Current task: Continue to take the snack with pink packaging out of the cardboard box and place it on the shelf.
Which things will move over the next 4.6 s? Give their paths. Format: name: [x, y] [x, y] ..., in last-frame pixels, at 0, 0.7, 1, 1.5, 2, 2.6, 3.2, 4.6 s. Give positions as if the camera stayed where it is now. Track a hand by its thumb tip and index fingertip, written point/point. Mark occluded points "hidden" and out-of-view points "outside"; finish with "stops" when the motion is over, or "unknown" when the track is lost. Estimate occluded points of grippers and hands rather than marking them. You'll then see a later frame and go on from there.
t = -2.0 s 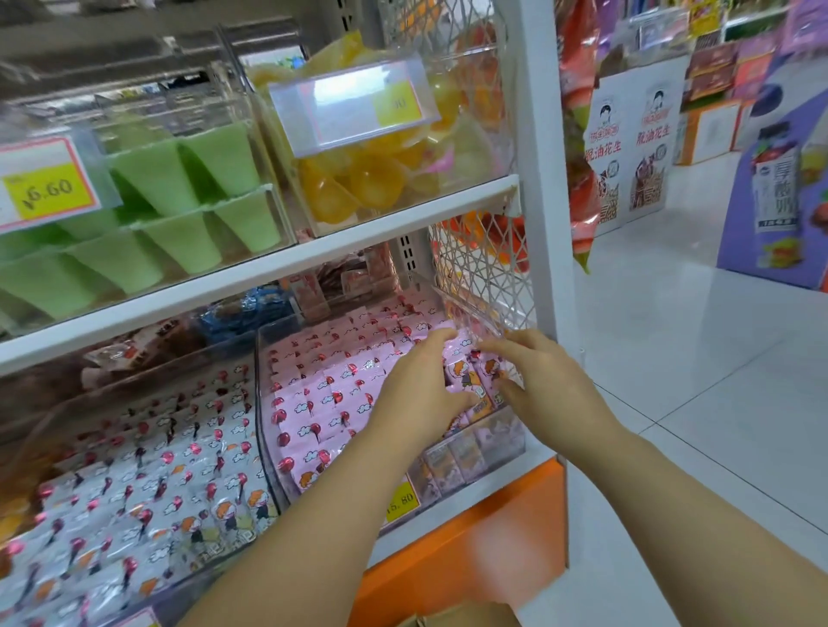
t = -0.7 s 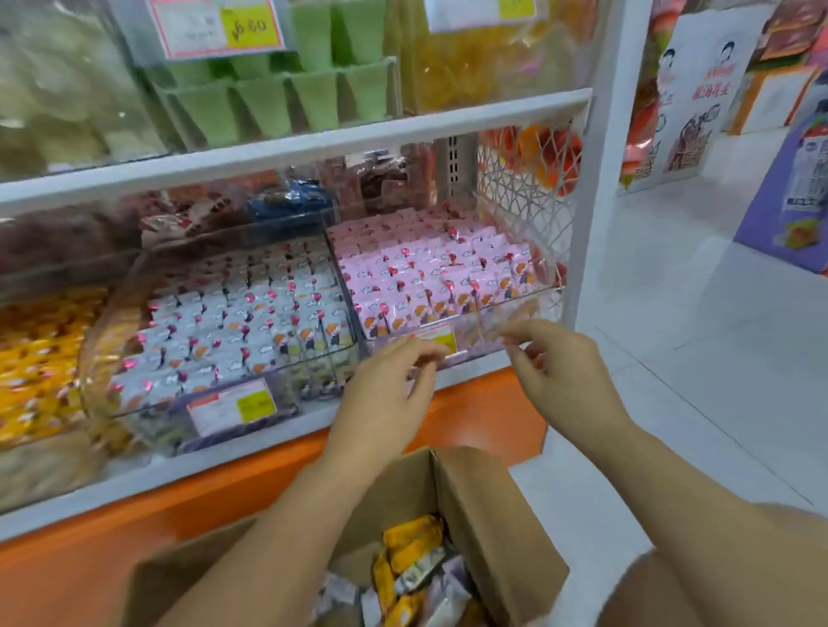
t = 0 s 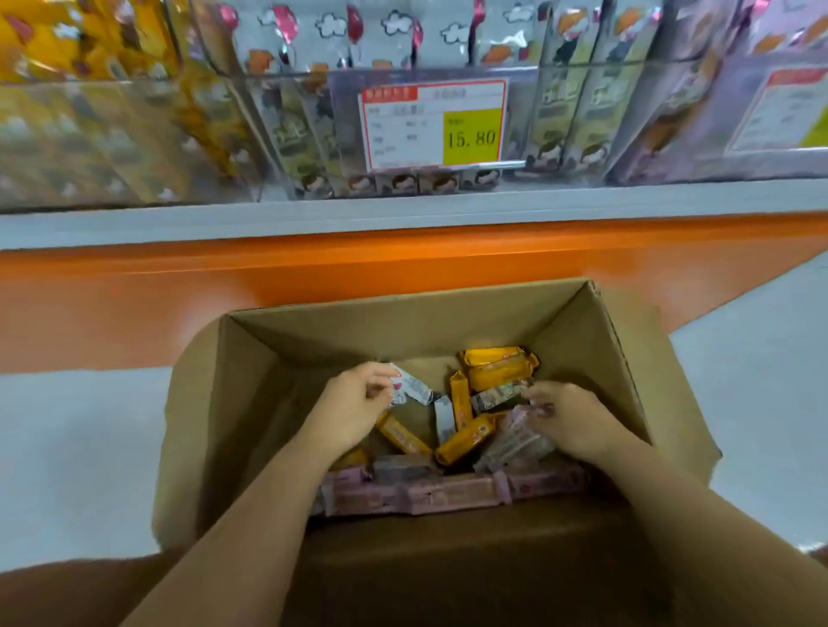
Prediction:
pink snack packet: [453, 494] [466, 465] [491, 415] [470, 409] [529, 307] outside hidden outside
pink snack packet: [366, 498] [366, 498] [366, 498] [378, 484] [387, 373] hidden hidden outside
left hand: [390, 390]/[398, 376] [446, 475]/[462, 444] [381, 500]/[391, 470] [389, 489]/[397, 459] [413, 347]/[400, 300] outside unknown
right hand: [525, 414]/[518, 395] [482, 477]/[476, 458] [496, 431]/[486, 408] [474, 424]/[479, 418] [542, 323]/[552, 250] unknown

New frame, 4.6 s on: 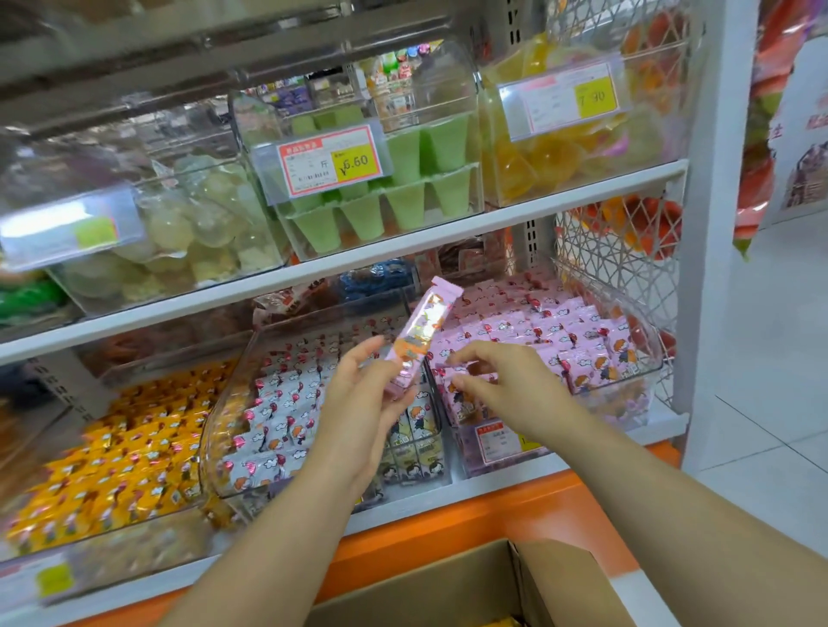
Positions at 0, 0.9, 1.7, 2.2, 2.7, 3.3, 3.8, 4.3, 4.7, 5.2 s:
pink snack packet: [422, 336] [503, 319] [496, 376] [488, 382] [509, 380] [503, 376] [487, 386] hidden hidden hidden
left hand: [401, 359]/[394, 338] [477, 362]/[477, 326] [460, 376]/[458, 360] [458, 372]/[462, 360] [466, 351]/[472, 365] [455, 360]/[469, 366] [465, 347]/[474, 352] [534, 373]/[538, 351] [539, 370]/[540, 344] [611, 370]/[593, 330]
right hand: [452, 369]/[443, 354] [507, 305]/[518, 275] [475, 360]/[480, 331] [467, 369]/[474, 354] [499, 370]/[503, 344] [492, 371]/[494, 334] [468, 391]/[473, 381] [582, 372]/[562, 352] [611, 343]/[604, 316] [630, 348]/[621, 307]

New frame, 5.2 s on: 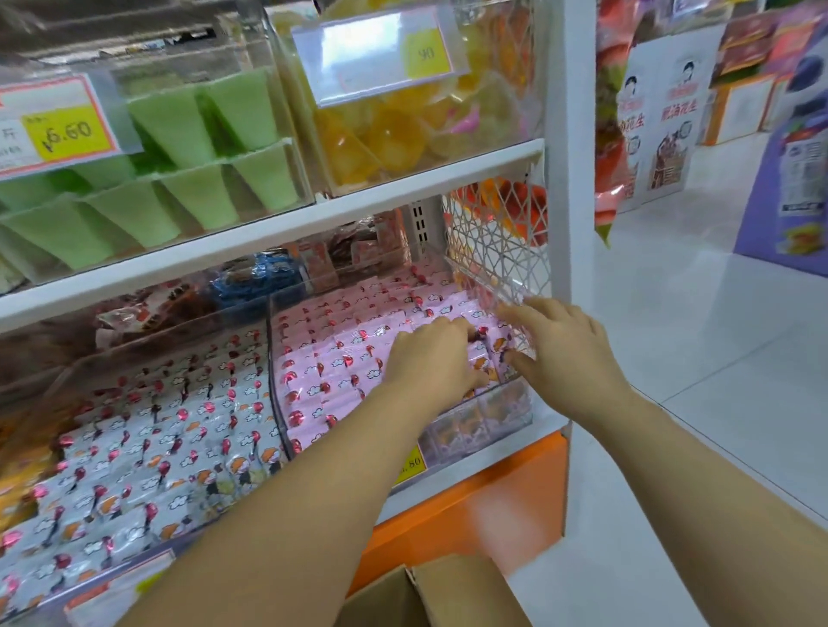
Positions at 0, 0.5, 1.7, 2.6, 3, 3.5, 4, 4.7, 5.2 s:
pink snack packet: hidden hidden outside outside outside outside outside outside [332, 487]
pink snack packet: hidden hidden hidden outside outside outside outside outside [329, 424]
left hand: [490, 373]/[472, 329] [484, 374]/[471, 332] [317, 608]/[337, 589] outside outside outside outside outside/[46, 604] [342, 494]/[318, 386]
right hand: [506, 347]/[496, 302] [518, 362]/[517, 339] [382, 565]/[357, 527] outside outside outside outside [217, 626]/[223, 625] [349, 438]/[349, 418]

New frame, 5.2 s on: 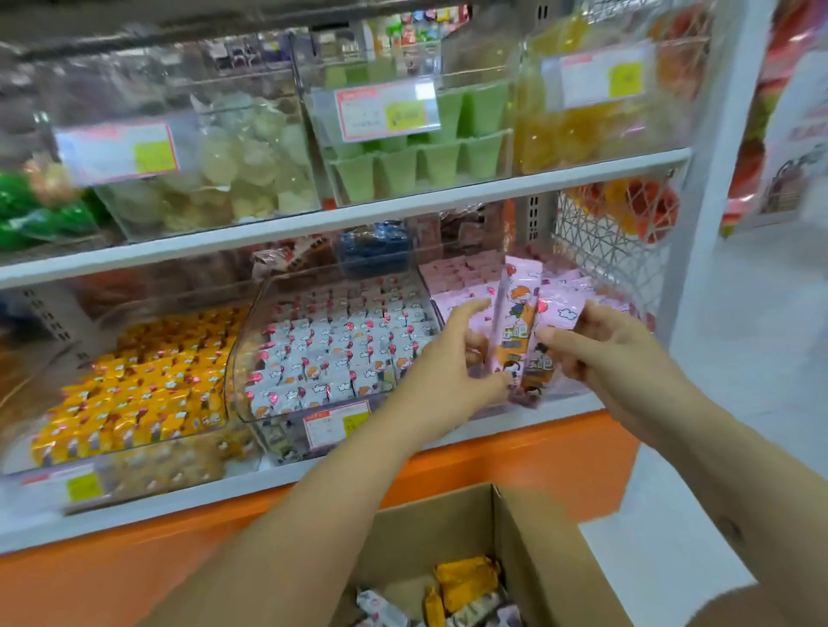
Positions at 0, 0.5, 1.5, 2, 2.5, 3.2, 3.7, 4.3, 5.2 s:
pink snack packet: [549, 340] [585, 296] [543, 337] [544, 343] hidden hidden hidden hidden hidden
pink snack packet: [515, 323] [546, 290] [516, 345] [516, 345] hidden hidden hidden hidden hidden
orange snack packet: outside outside outside outside outside outside outside [401, 605] outside
left hand: [515, 371]/[505, 300] [553, 297]/[547, 220] [513, 350]/[514, 312] [503, 352]/[509, 308] [382, 511]/[398, 496] outside outside outside outside
right hand: [533, 332]/[533, 320] [567, 278]/[568, 253] [537, 325]/[529, 302] [547, 367]/[550, 315] [457, 526]/[442, 491] [422, 617]/[414, 572] outside [401, 606]/[404, 573] outside

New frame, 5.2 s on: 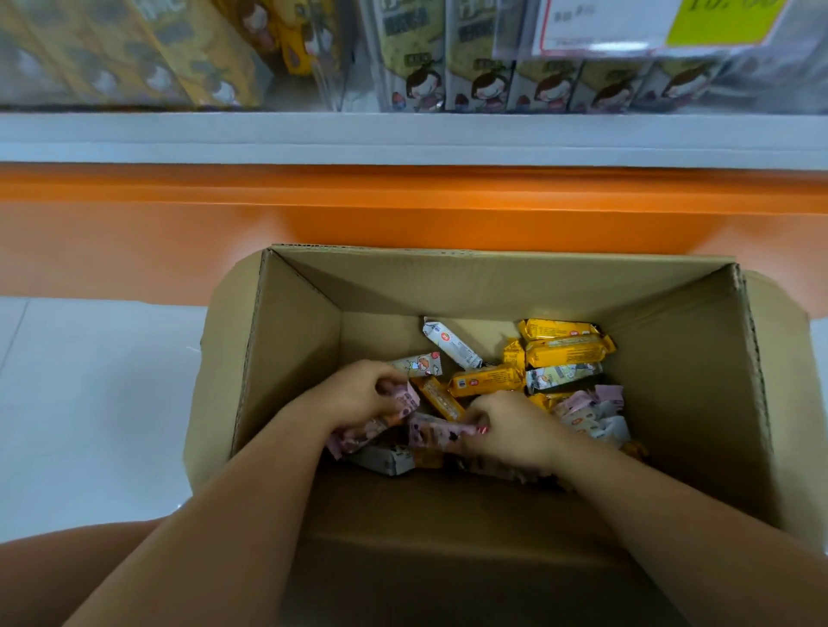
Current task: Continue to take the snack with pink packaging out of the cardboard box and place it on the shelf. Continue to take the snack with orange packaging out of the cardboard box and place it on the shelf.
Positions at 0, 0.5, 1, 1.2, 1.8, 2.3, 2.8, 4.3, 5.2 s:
pink snack packet: [373, 420] [479, 353] hidden hidden hidden hidden hidden hidden hidden
pink snack packet: [444, 434] [777, 441] hidden hidden hidden hidden hidden hidden hidden
orange snack packet: [546, 402] [546, 402] [546, 402] [546, 402] [546, 402] [546, 402] [546, 402] [546, 402] [524, 429]
left hand: [402, 405]/[411, 375] [499, 301]/[515, 258] unknown
right hand: [448, 438]/[454, 422] [635, 348]/[616, 293] unknown

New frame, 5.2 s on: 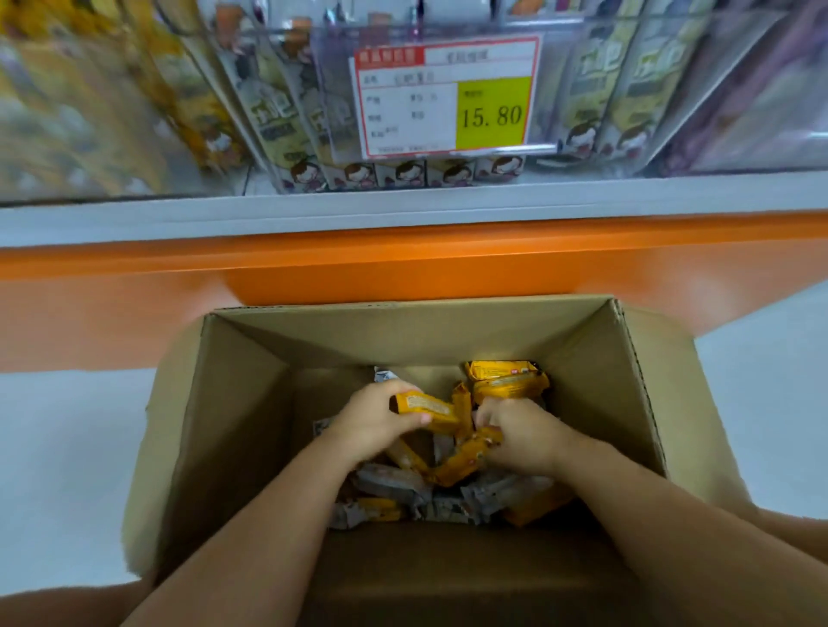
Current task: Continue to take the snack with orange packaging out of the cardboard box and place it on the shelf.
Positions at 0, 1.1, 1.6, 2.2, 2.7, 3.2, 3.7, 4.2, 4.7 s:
orange snack packet: [427, 410] hidden outside outside outside outside outside hidden hidden
orange snack packet: [466, 456] hidden hidden outside outside outside hidden hidden hidden

